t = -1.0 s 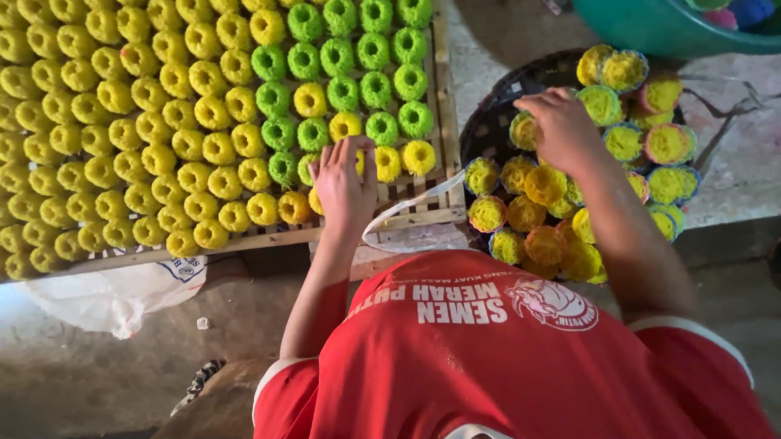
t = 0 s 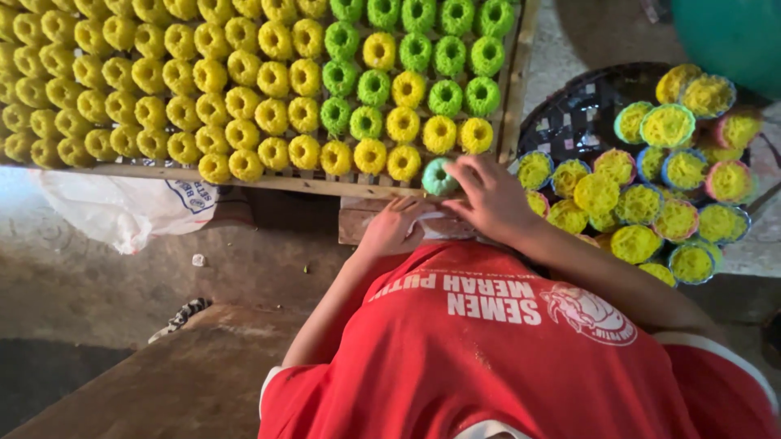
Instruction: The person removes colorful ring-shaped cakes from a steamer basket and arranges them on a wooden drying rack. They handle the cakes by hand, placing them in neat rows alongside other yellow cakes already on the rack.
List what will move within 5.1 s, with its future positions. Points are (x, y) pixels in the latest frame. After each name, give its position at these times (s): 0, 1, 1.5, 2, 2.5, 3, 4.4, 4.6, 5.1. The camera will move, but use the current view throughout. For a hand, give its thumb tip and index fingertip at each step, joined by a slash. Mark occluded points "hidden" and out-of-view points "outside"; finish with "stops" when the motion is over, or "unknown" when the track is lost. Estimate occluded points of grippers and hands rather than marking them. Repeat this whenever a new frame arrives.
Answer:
yellow-orange cake mold: hidden (583, 185) (583, 185) (593, 205) (481, 172) hidden hidden hidden hidden
yellow ring cake: hidden (583, 185) (583, 185) (592, 204) (480, 176) (489, 165) hidden (526, 156) (540, 166)
white plastic strip: (430, 216) (478, 177) (500, 172) (487, 182) (479, 245) (473, 176) (468, 189) stops
left hand: (418, 228)/(431, 209) (425, 187)/(441, 180) (444, 172)/(442, 157) (443, 173)/(440, 158) (474, 249)/(484, 237) (433, 170)/(442, 162) (438, 171)/(443, 153) (432, 171)/(442, 151) (449, 170)/(455, 141)
right hand: (448, 204)/(448, 175) (564, 157)/(562, 150) (580, 162)/(576, 156) (575, 223)/(592, 172) (474, 195)/(489, 164) (528, 129)/(530, 125) (476, 166)/(488, 152) (515, 147)/(529, 127) (540, 146)/(556, 113)

